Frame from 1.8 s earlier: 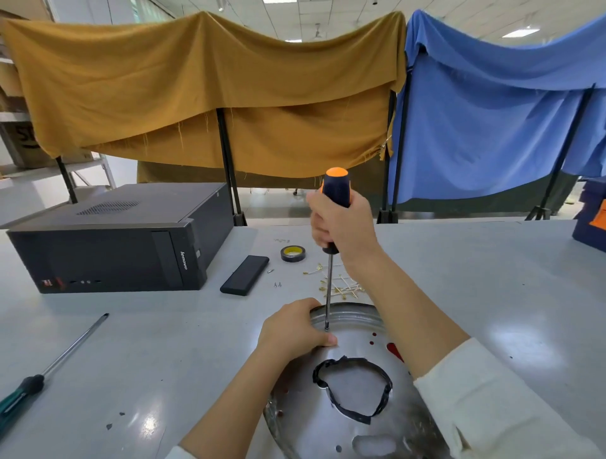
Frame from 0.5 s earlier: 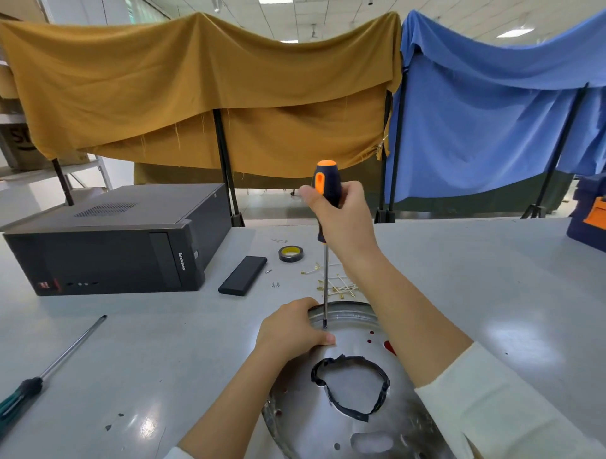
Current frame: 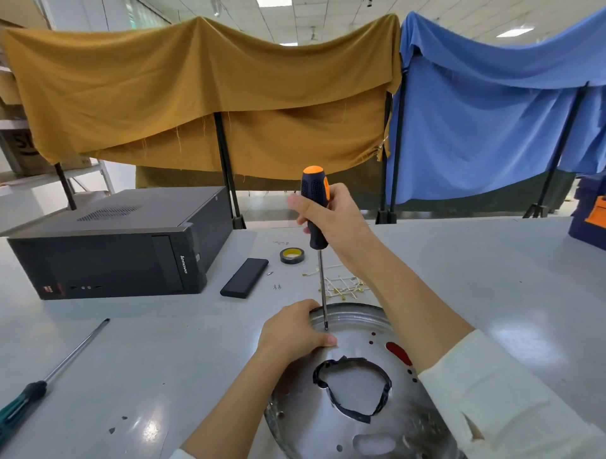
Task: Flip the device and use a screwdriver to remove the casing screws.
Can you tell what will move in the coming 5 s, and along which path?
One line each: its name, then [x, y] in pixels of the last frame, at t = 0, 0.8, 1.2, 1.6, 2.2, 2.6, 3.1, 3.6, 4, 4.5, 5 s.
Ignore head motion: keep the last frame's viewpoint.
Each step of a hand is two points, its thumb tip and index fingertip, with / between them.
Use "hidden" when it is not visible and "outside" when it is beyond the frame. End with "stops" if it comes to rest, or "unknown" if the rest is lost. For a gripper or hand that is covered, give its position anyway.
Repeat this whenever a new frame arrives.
navy and orange screwdriver: [318, 237] [327, 234] [327, 234] [330, 233] [334, 234] [332, 232] [330, 232] [328, 231] [325, 232] [327, 231] [332, 230]
left hand: [336, 335]/[323, 308] [337, 336]/[324, 300] [335, 330]/[326, 313] [323, 327]/[327, 316] [333, 330]/[328, 313] [327, 329]/[327, 315] [325, 328]/[327, 316] [328, 324]/[325, 314] [327, 325]/[325, 320] stops
right hand: [290, 198]/[308, 199] [318, 188]/[328, 189] [325, 189]/[319, 189] [323, 190]/[319, 193] [318, 195]/[335, 194] [314, 200]/[334, 195] [321, 196]/[326, 197] [325, 197]/[320, 200] [316, 206]/[318, 207] [318, 209]/[314, 212] [316, 222]/[337, 236]

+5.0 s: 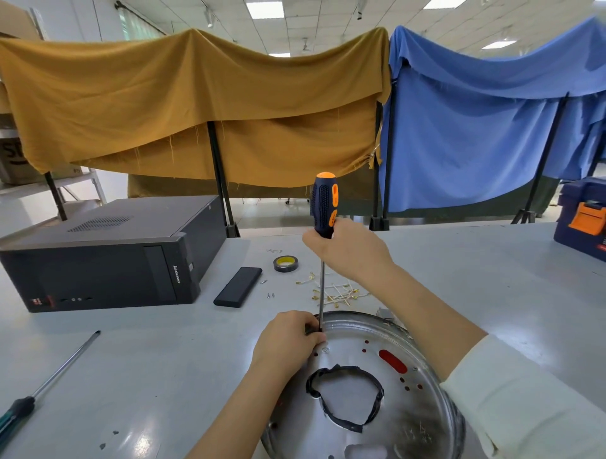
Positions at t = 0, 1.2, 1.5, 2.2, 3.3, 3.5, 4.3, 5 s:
navy and orange screwdriver: [324, 239] [364, 281] [351, 315] [349, 319] [348, 319] [349, 320] [392, 320] [364, 329]
round metal device with red casing: [355, 399] [355, 399] [354, 401] [350, 409] [345, 404] [346, 407] [349, 400] [336, 408]
small metal screw: [320, 331] hidden hidden hidden [280, 296] stops
left hand: [321, 331]/[320, 331] [322, 324]/[320, 329] [316, 303]/[317, 310] [270, 291]/[273, 290] [272, 293]/[279, 293] [274, 286]/[282, 279] [307, 346]/[293, 324] [329, 344]/[320, 297]
right hand: [308, 232]/[329, 246] [359, 289]/[357, 286] [351, 326]/[342, 312] [350, 326]/[341, 314] [351, 327]/[341, 313] [351, 327]/[341, 312] [385, 351]/[382, 318] [368, 355]/[355, 326]

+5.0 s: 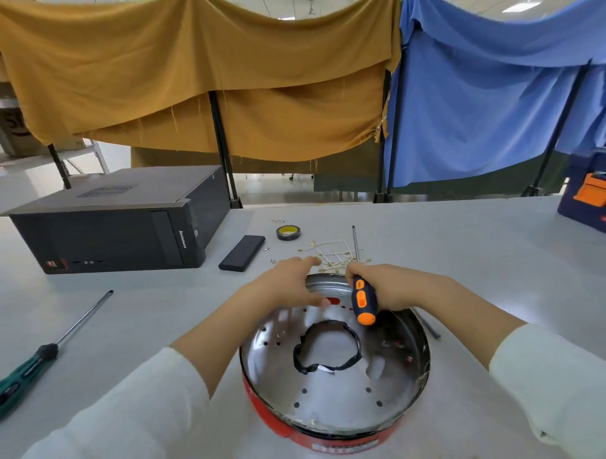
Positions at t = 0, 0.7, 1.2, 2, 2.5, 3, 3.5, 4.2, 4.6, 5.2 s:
navy and orange screwdriver: [362, 289] [369, 192] [370, 214] [362, 221] [322, 205] [316, 203] [329, 202] [328, 207] [327, 204] [322, 204]
round metal device with red casing: [333, 358] [332, 352] [333, 350] [333, 352] [332, 350] [337, 352] stops
right hand: [365, 312]/[353, 285] [348, 190]/[360, 204] [348, 213]/[365, 234] [343, 216]/[362, 235] [312, 201]/[321, 214] [307, 193]/[312, 208] [313, 204]/[325, 204] [299, 187]/[318, 192] [300, 170]/[316, 176] [307, 179]/[325, 171]

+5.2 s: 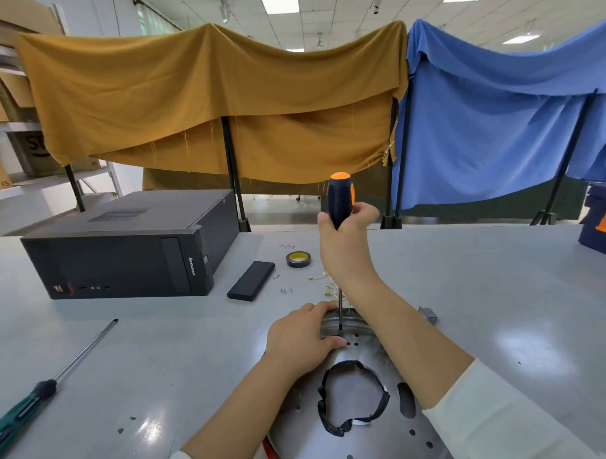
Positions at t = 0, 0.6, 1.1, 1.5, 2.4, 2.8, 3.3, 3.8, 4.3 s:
right hand: [324, 212]/[343, 204] [319, 216]/[339, 220] [317, 218]/[337, 222] [327, 201]/[340, 205] [305, 219]/[319, 215] [314, 212]/[330, 215] [320, 206]/[338, 204] [328, 202]/[341, 203] [319, 205]/[330, 204]

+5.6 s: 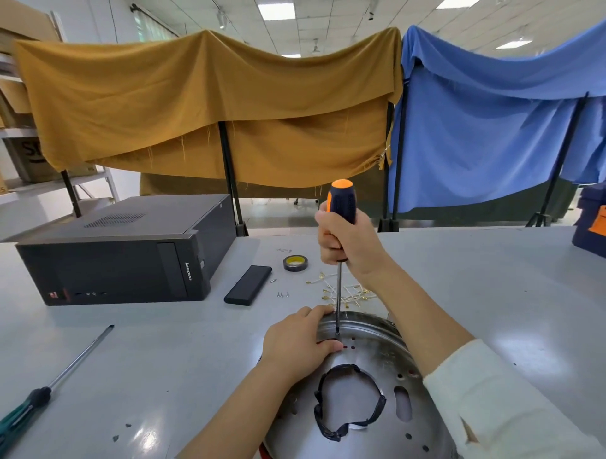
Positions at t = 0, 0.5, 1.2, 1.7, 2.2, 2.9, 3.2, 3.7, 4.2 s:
right hand: [311, 216]/[329, 218] [314, 209]/[324, 216] [297, 214]/[314, 212] [312, 203]/[331, 201] [327, 202]/[345, 200] [336, 201]/[332, 199] [328, 206]/[342, 203] [328, 205]/[333, 203] [330, 205]/[331, 205]

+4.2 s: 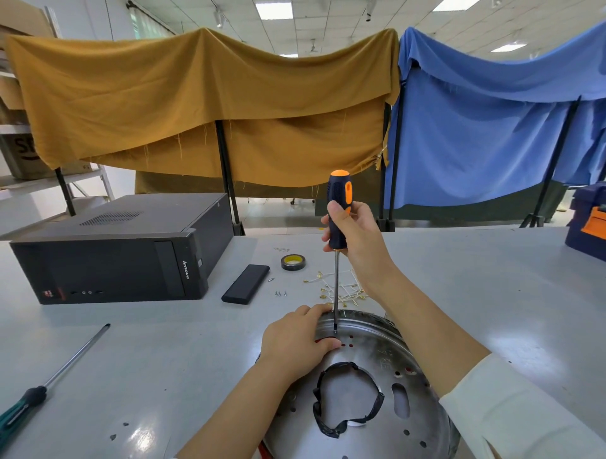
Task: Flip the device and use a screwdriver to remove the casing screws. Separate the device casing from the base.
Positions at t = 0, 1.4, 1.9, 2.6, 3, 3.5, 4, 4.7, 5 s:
navy and orange screwdriver: [338, 240] [357, 233] [386, 209] [473, 321] [462, 341] [470, 360] stops
small metal screw: [335, 333] [336, 326] hidden hidden hidden [337, 302] [306, 274] [295, 294] [292, 294]
left hand: [341, 331]/[332, 298] [340, 319]/[334, 321] [337, 321]/[335, 320] [336, 319]/[329, 314] [336, 318]/[329, 313] [337, 299]/[334, 303] [305, 270]/[311, 276] [283, 309]/[288, 316] [284, 309]/[288, 317]
right hand: [330, 204]/[330, 204] [335, 220]/[345, 219] [358, 200]/[369, 204] [445, 321]/[457, 306] [453, 354]/[457, 337] [376, 305]/[372, 294] [306, 274]/[304, 273] [300, 292]/[301, 295] [297, 292]/[291, 293]

